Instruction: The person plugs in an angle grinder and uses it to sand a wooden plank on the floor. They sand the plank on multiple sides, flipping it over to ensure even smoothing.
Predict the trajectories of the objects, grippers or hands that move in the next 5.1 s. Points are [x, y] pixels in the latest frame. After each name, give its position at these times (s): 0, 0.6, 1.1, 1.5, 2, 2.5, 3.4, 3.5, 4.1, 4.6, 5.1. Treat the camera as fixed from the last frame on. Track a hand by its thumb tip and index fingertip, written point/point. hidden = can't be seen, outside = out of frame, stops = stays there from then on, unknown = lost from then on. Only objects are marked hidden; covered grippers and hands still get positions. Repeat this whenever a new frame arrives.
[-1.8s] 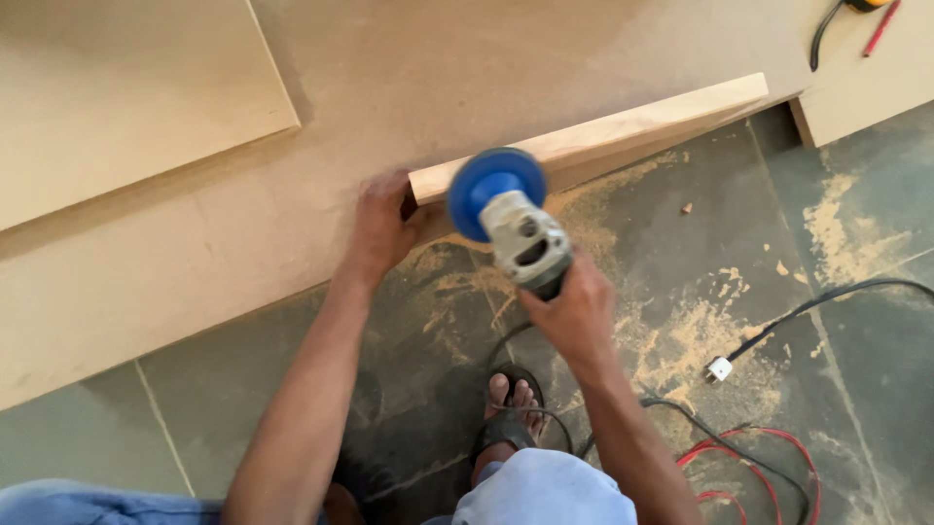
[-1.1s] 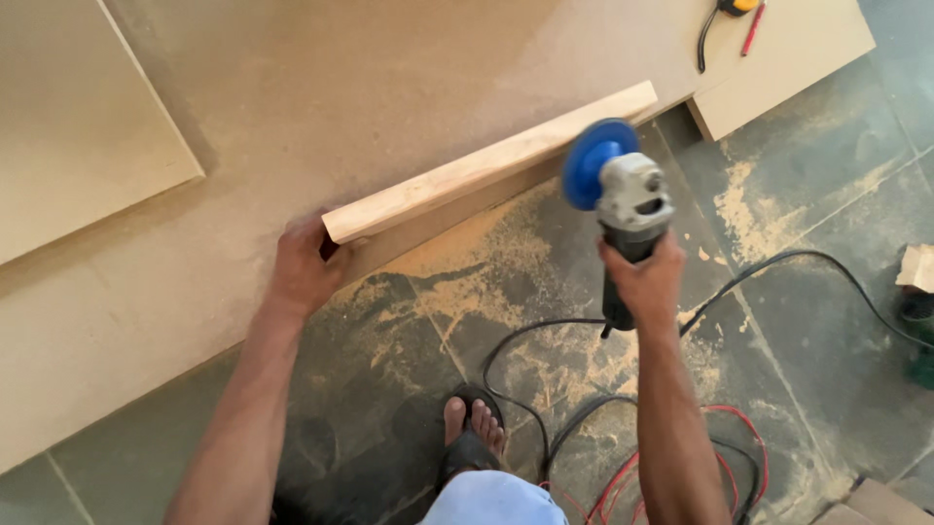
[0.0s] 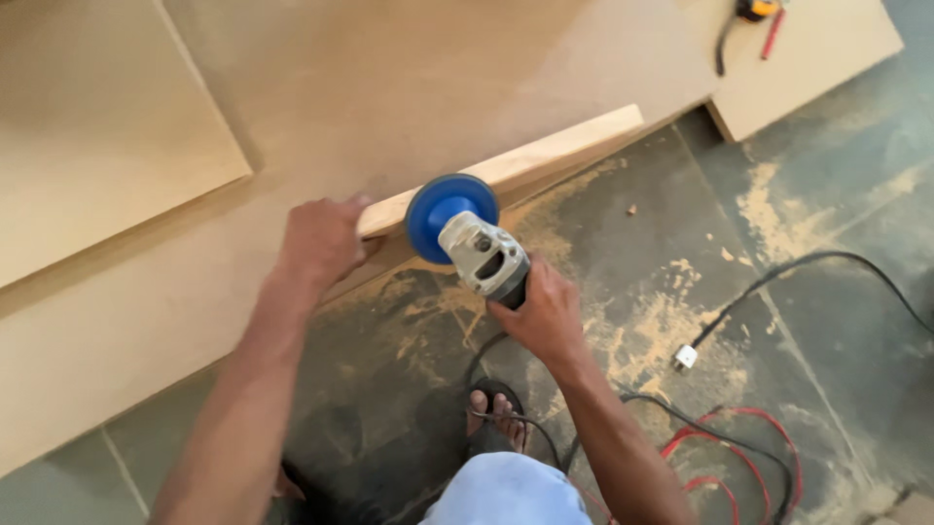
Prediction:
angle grinder with blue sanding disc: [485, 258] [716, 200] [640, 191] [715, 208] [699, 236] [732, 266] [606, 217] [602, 217] [473, 237] [411, 252] [470, 225]
light wooden plank: [489, 178] [474, 193] [477, 170] [468, 168] [466, 122] [451, 132] [470, 146] [463, 150] [478, 148] stops
left hand: [380, 241]/[364, 211] [370, 258]/[353, 220] [371, 237]/[352, 200] [356, 242]/[335, 212] [524, 222]/[455, 164] [391, 130]/[394, 96] [421, 194]/[407, 165] [416, 196]/[402, 167] [366, 237]/[341, 185] [354, 236]/[348, 201] [359, 235]/[347, 207]
right hand: [496, 296]/[522, 255] [680, 223]/[710, 207] [623, 232]/[656, 202] [680, 221]/[708, 210] [666, 242]/[691, 231] [696, 268]/[721, 256] [568, 240]/[596, 219] [566, 241]/[594, 220] [464, 273]/[491, 232] [425, 295]/[447, 240] [464, 267]/[492, 231]

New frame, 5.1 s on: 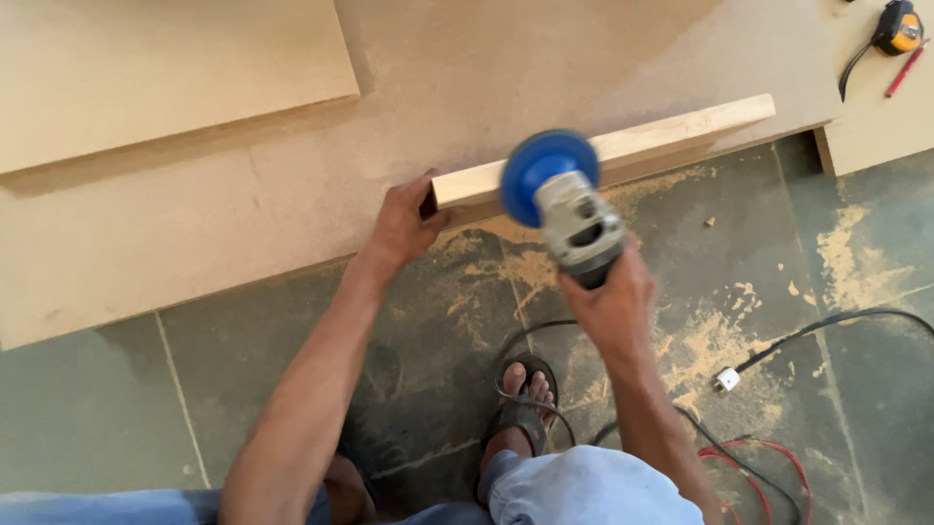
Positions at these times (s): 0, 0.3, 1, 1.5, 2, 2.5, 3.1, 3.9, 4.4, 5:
angle grinder with blue sanding disc: [578, 225] [616, 221] [558, 233] [546, 236] [564, 238] [629, 233] [619, 234] [542, 246] [706, 224] [589, 229]
light wooden plank: [604, 152] [606, 148] [605, 151] [602, 155] [603, 156] [597, 153] [595, 158] [594, 153] [579, 162] [553, 151]
left hand: [455, 211]/[449, 180] [457, 209]/[450, 175] [459, 217]/[456, 184] [455, 221]/[455, 185] [455, 220]/[453, 189] [455, 215]/[447, 183] [454, 220]/[449, 197] [448, 216]/[446, 194] [438, 212]/[435, 188] [442, 196]/[429, 164]
right hand: [563, 266]/[599, 236] [589, 262]/[628, 237] [544, 282]/[581, 246] [541, 285]/[574, 249] [552, 281]/[589, 242] [604, 270]/[637, 243] [598, 276]/[635, 243] [543, 291]/[576, 247] [667, 252]/[706, 232] [573, 271]/[610, 241]

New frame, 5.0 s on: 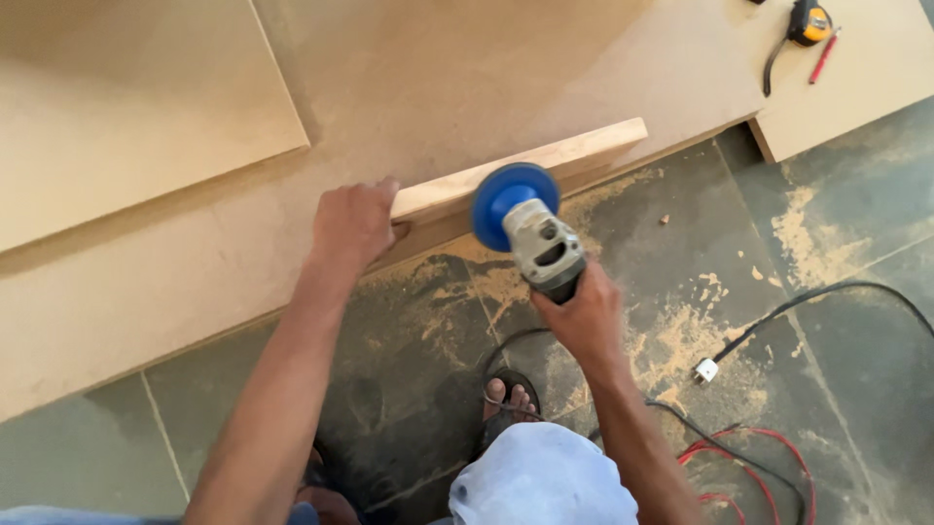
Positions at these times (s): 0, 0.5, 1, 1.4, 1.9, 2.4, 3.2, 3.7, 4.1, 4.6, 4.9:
angle grinder with blue sanding disc: [543, 245] [548, 240] [601, 233] [506, 248] [650, 225] [550, 241] [610, 238] [542, 242] [647, 223] [527, 245] [627, 212]
light wooden plank: [504, 175] [506, 178] [508, 185] [508, 181] [513, 180] [508, 183] [437, 199] [432, 203] [425, 201] stops
left hand: [404, 227]/[388, 199] [409, 229]/[382, 211] [412, 234]/[385, 210] [414, 233]/[387, 209] [417, 236]/[384, 211] [415, 233]/[386, 205] [428, 228]/[409, 171] [437, 221]/[424, 197] [443, 227]/[416, 198] [431, 205]/[420, 191] [444, 223]/[416, 200]
right hand: [533, 286]/[564, 254] [538, 285]/[569, 250] [579, 273]/[613, 245] [509, 291]/[540, 247] [619, 251]/[657, 233] [544, 282]/[577, 243] [588, 275]/[624, 249] [541, 287]/[575, 248] [621, 259]/[655, 239] [533, 290]/[565, 252] [605, 254]/[640, 226]

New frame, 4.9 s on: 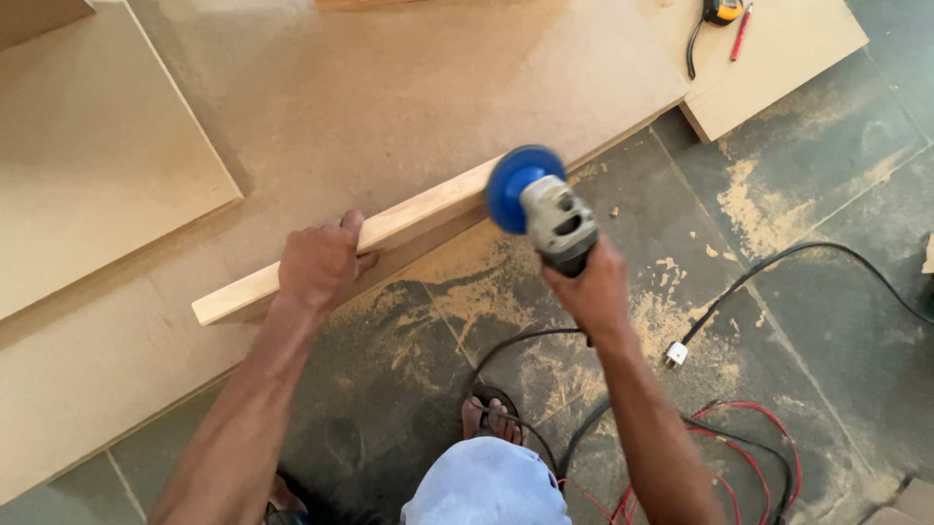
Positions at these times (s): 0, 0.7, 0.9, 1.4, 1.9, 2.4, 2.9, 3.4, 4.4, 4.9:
angle grinder with blue sanding disc: [558, 222] [518, 245] [580, 217] [514, 239] [563, 222] [500, 252] [635, 232] [646, 280] [557, 280] [505, 285]
light wooden plank: [360, 236] [362, 239] [360, 238] [366, 232] [362, 237] [360, 240] [371, 234] [382, 169] [361, 144] [353, 127]
left hand: [381, 260]/[349, 241] [380, 261]/[350, 236] [381, 261]/[349, 241] [376, 251]/[351, 232] [379, 254]/[349, 236] [378, 255]/[351, 234] [387, 256]/[355, 238] [370, 171]/[388, 157] [406, 176]/[335, 133] [396, 153]/[325, 111]
right hand: [543, 266]/[572, 233] [513, 284]/[536, 248] [563, 252]/[590, 225] [506, 282]/[530, 248] [545, 261]/[572, 233] [504, 295]/[525, 260] [602, 250]/[628, 235] [619, 291]/[633, 279] [527, 314]/[554, 290] [493, 321]/[519, 282]

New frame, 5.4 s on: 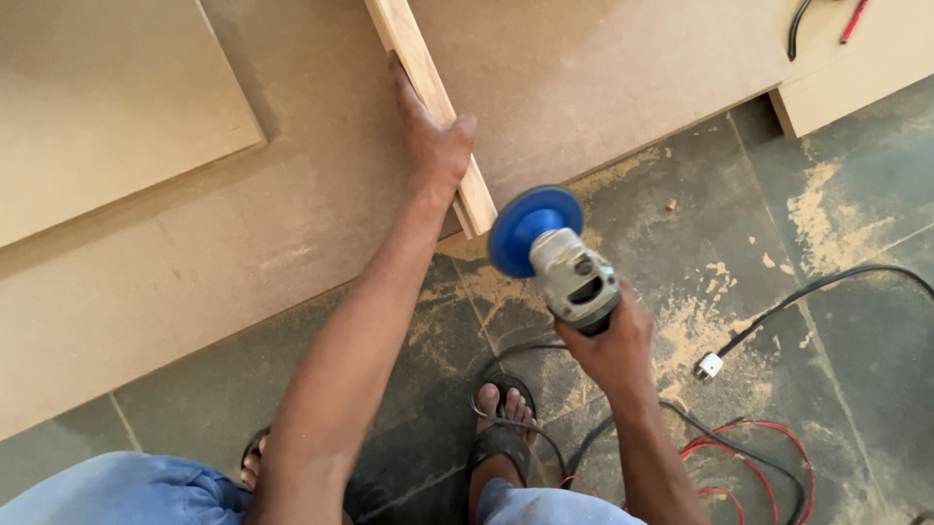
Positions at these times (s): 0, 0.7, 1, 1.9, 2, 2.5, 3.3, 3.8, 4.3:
angle grinder with blue sanding disc: [574, 280] [578, 268] [571, 270] [604, 256] [608, 257] [583, 262] [643, 275] [645, 283] [638, 286]
light wooden plank: [423, 88] [426, 87] [426, 91] [428, 87] [427, 89] [425, 86] [404, 70] [395, 82] [380, 84]
left hand: [464, 115]/[391, 54] [465, 112]/[388, 55] [465, 111]/[389, 56] [462, 111]/[386, 52] [462, 110]/[386, 53] [462, 110]/[385, 50] [437, 111]/[377, 65] [421, 117]/[338, 72] [473, 131]/[368, 84]
right hand: [557, 314]/[590, 277] [560, 306]/[595, 268] [557, 310]/[589, 270] [577, 292]/[612, 264] [579, 291]/[613, 267] [564, 300]/[598, 265] [606, 295]/[635, 271] [606, 302]/[632, 283] [604, 304]/[629, 286]

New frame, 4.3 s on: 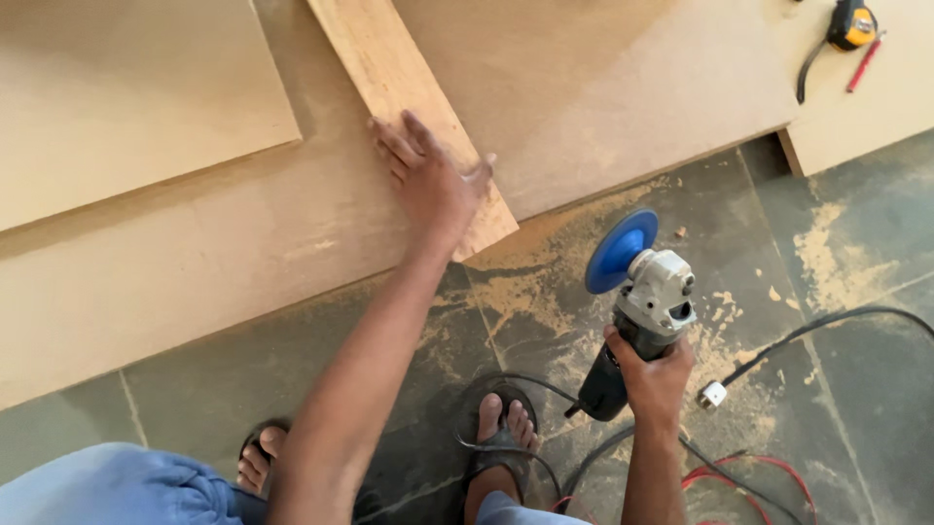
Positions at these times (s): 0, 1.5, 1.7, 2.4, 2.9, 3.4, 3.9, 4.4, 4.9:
angle grinder with blue sanding disc: [645, 314] [725, 312] [711, 310] [599, 297] [569, 301] [577, 299] [597, 294] [602, 291] [590, 292]
light wooden plank: [409, 109] [447, 126] [440, 118] [429, 116] [433, 122] [434, 127] [435, 131] stops
left hand: [493, 157]/[397, 109] [456, 135]/[481, 117] [437, 133]/[472, 122] [470, 149]/[399, 96] [470, 145]/[399, 90] [469, 149]/[398, 94] stops
right hand: [612, 330]/[636, 313] [688, 317]/[706, 303] [674, 318]/[688, 306] [577, 330]/[611, 294] [560, 341]/[592, 296] [562, 336]/[596, 296] [575, 329]/[606, 292] [576, 325]/[611, 289] [569, 328]/[601, 289]

